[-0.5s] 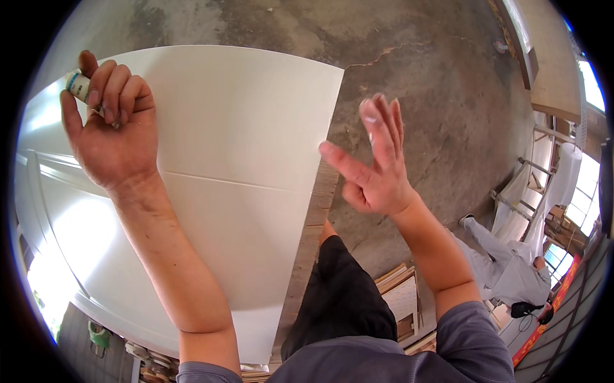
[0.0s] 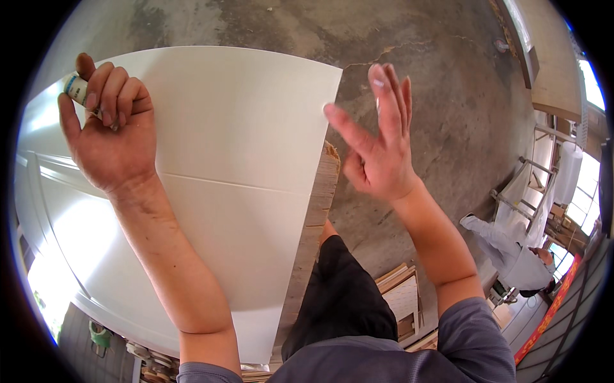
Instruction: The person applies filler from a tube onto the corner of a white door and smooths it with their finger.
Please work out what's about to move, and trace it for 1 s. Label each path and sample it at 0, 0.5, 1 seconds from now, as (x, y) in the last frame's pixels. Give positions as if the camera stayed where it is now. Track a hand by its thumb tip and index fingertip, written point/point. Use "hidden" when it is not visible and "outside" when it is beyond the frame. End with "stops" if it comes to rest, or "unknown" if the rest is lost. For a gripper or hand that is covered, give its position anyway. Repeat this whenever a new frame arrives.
right hand: (355, 132)/(323, 111) (350, 150)/(316, 132) (372, 77)/(375, 50)

